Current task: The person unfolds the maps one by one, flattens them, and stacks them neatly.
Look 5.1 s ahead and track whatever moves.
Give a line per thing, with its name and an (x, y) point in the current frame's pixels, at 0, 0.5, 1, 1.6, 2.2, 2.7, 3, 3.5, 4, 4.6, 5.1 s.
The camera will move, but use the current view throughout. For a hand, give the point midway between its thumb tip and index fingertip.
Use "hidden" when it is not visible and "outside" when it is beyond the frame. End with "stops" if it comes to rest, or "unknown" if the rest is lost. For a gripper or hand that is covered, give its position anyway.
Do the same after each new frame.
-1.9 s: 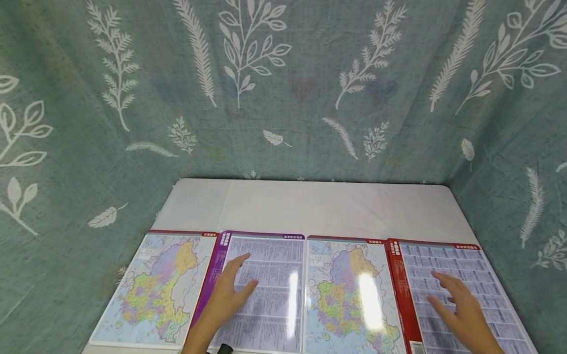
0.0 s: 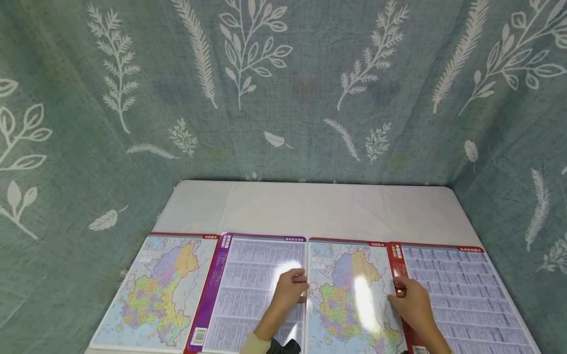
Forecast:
red-edged folding China map: (353, 295) (353, 293) (346, 291) (342, 286) (343, 281) (341, 278) (340, 274) (336, 268) (335, 259) (333, 251) (331, 246)
left hand: (297, 276) (300, 280) (291, 276) (279, 268) (280, 265) (277, 264) (277, 259) (271, 253) (268, 245) (262, 237) (256, 233)
right hand: (381, 287) (379, 288) (380, 284) (377, 284) (378, 278) (378, 276) (378, 275) (374, 269) (382, 263) (388, 256) (393, 252)

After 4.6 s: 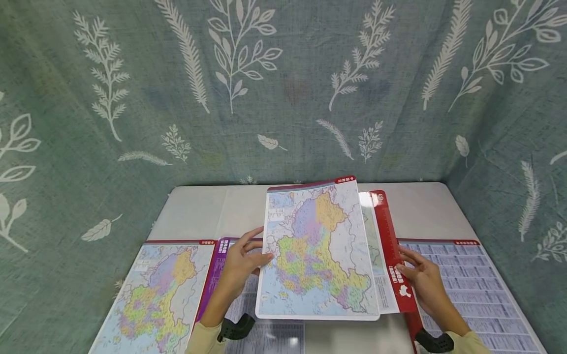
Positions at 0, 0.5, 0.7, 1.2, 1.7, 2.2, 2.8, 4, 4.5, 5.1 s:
red-edged folding China map: (330, 251) (328, 246) (326, 242) (326, 237) (324, 231) (323, 226) (319, 222) (312, 209) (310, 206) (306, 201)
left hand: (258, 240) (252, 236) (249, 235) (242, 230) (235, 224) (230, 221) (224, 217) (210, 209) (206, 205) (200, 202)
right hand: (385, 253) (390, 249) (391, 247) (395, 243) (399, 239) (404, 236) (408, 233) (415, 221) (418, 214) (425, 213)

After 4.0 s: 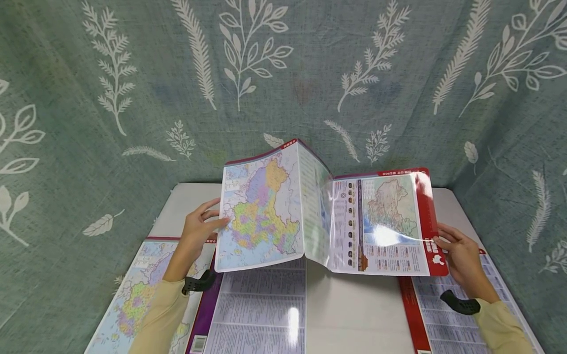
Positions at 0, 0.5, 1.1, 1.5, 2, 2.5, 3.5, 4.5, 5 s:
red-edged folding China map: (319, 211) (316, 208) (312, 202) (309, 203) (309, 209) (308, 217) stops
left hand: (215, 207) (211, 203) (205, 200) (200, 201) (194, 199) (189, 198) (198, 196) (201, 211) (203, 216)
right hand: (423, 227) (426, 220) (433, 219) (433, 216) (432, 215) (428, 214) (428, 213) (417, 226) (414, 230)

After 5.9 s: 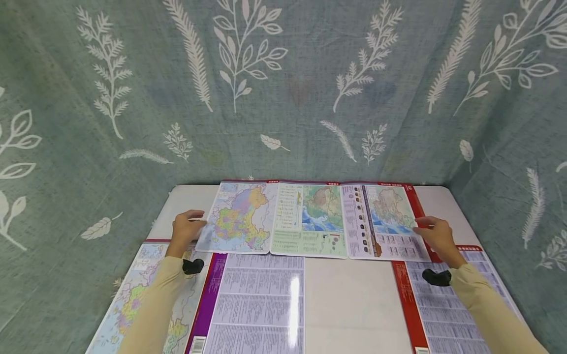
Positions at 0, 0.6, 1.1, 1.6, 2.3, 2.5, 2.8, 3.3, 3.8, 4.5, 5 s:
left hand: (195, 216) (195, 227) (194, 237) (194, 248) (197, 259) (197, 263) (197, 267) (200, 275) (200, 278) (201, 284) (200, 292)
right hand: (404, 222) (392, 230) (381, 234) (366, 244) (345, 262) (340, 267) (331, 274) (316, 285) (302, 286) (298, 293) (298, 299)

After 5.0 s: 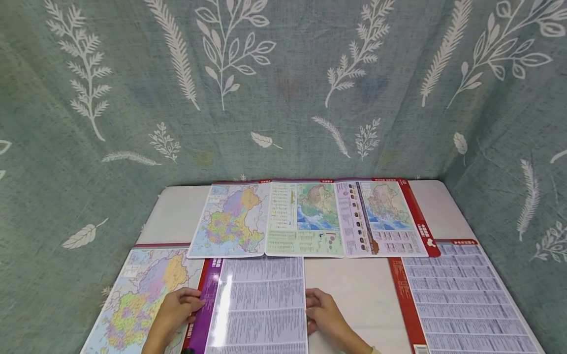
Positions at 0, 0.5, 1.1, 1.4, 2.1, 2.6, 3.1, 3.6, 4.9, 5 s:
purple-edged folding world map: (252, 306) (252, 310) (256, 314) (256, 315) (255, 313) (256, 310) (258, 303) (260, 297) (262, 294) (262, 293)
left hand: (192, 298) (192, 304) (195, 316) (199, 307) (196, 304) (196, 304) (199, 296) (201, 289) (196, 281) (196, 281)
right hand: (294, 301) (294, 316) (296, 323) (299, 320) (293, 323) (297, 319) (301, 311) (305, 305) (307, 297) (308, 296)

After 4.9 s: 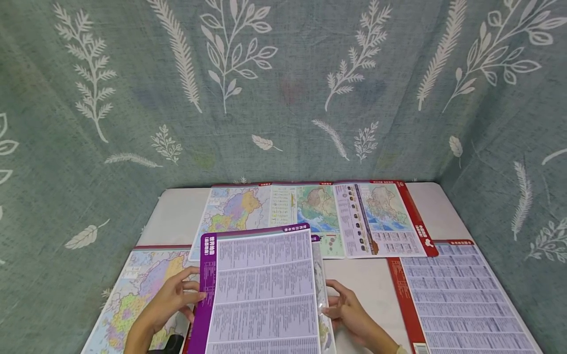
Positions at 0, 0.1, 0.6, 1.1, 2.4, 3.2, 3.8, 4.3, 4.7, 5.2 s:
purple-edged folding world map: (263, 294) (263, 293) (265, 289) (266, 287) (273, 273) (270, 265) (269, 260) (269, 257) (271, 254) (275, 248)
left hand: (198, 281) (198, 281) (195, 277) (193, 275) (185, 260) (183, 255) (181, 253) (179, 252) (178, 251) (181, 245)
right hand: (308, 296) (309, 295) (316, 290) (322, 286) (346, 264) (357, 257) (364, 251) (370, 248) (373, 243) (381, 238)

